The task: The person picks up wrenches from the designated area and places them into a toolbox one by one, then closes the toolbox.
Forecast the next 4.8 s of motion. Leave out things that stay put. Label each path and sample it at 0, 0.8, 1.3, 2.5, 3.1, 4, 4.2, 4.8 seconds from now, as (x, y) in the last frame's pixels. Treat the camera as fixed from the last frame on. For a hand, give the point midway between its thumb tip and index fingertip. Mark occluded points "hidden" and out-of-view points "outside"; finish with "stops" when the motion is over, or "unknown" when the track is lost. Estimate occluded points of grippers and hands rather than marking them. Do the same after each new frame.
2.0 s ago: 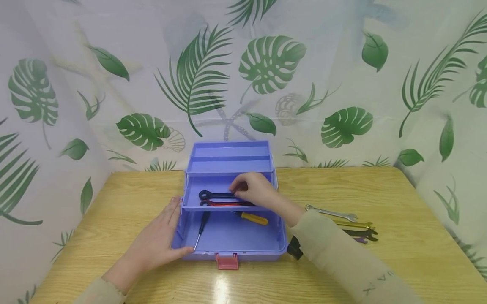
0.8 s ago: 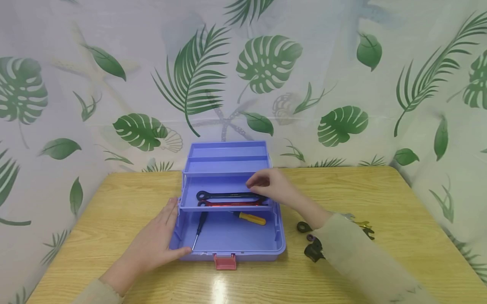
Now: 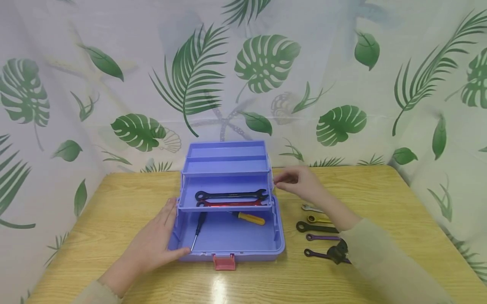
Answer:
silver wrench: (317, 210) (317, 210) (317, 210) (325, 213) (325, 213) (326, 214) (327, 214) (331, 211)
right hand: (280, 181) (307, 181) (320, 188) (327, 203) (326, 206) stops

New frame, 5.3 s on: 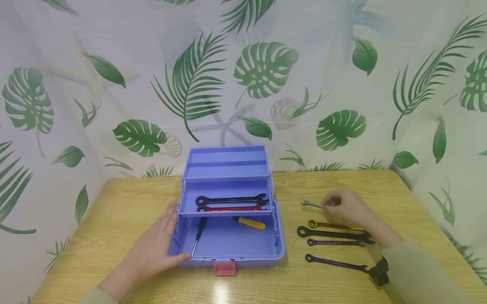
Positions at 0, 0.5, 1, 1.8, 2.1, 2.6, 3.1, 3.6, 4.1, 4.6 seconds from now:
silver wrench: (321, 206) (313, 198) (302, 191) (269, 192) (256, 198) (241, 200) (230, 204) stops
right hand: (323, 204) (314, 195) (304, 190) (277, 191) (265, 195) (249, 196) (241, 199) (239, 196) (242, 194) (255, 191)

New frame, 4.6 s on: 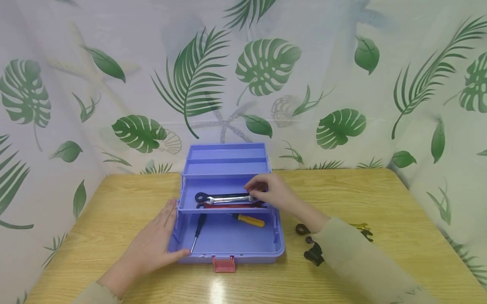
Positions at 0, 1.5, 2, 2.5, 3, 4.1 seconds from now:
gold wrench: (358, 225) (358, 225) (358, 225) (358, 225) (358, 225) (339, 225)
right hand: (255, 188) (301, 198) (315, 203) (329, 206) (334, 213) (332, 218)

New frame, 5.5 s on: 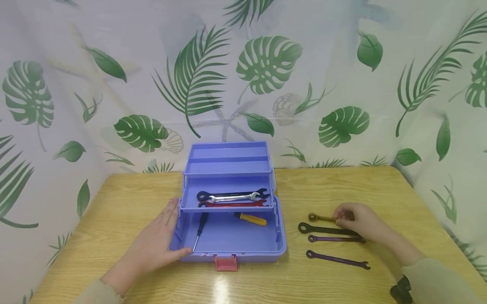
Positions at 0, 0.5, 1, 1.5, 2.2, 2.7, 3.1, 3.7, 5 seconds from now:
gold wrench: (336, 220) (329, 210) (320, 203) (307, 194) (281, 192) (256, 191) (242, 193) (234, 198) (233, 202)
right hand: (333, 216) (329, 207) (320, 200) (308, 192) (285, 189) (263, 187) (250, 189) (243, 193) (242, 190)

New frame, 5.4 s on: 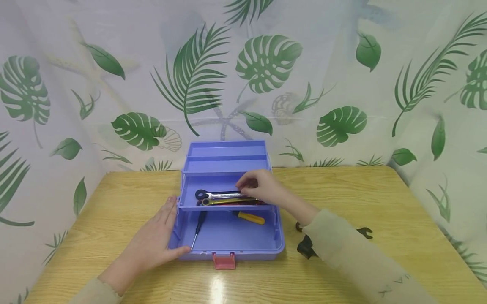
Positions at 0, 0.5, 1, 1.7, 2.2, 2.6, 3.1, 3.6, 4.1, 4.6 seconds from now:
large black ratchet wrench: (364, 231) (364, 231) (364, 231) (364, 231) (364, 231) (364, 231) (364, 231) (364, 231) (364, 231) (331, 230)
right hand: (248, 187) (260, 185) (275, 185) (293, 188) (305, 193) (312, 200) (321, 208) (325, 213) (326, 218) (325, 222)

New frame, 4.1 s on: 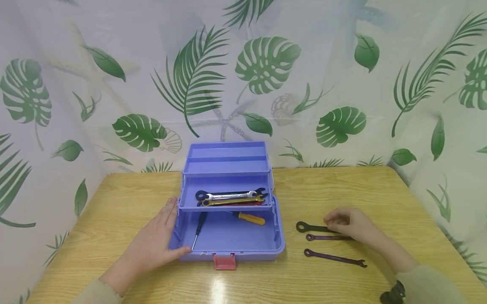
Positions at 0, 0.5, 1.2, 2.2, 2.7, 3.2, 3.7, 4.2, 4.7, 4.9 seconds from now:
large black ratchet wrench: (332, 230) (331, 230) (331, 229) (332, 229) (329, 224) (322, 208) (314, 198) (306, 192) (291, 188) (283, 187)
right hand: (326, 218) (325, 222) (325, 224) (326, 224) (324, 217) (317, 203) (311, 194) (304, 189) (291, 185) (284, 184)

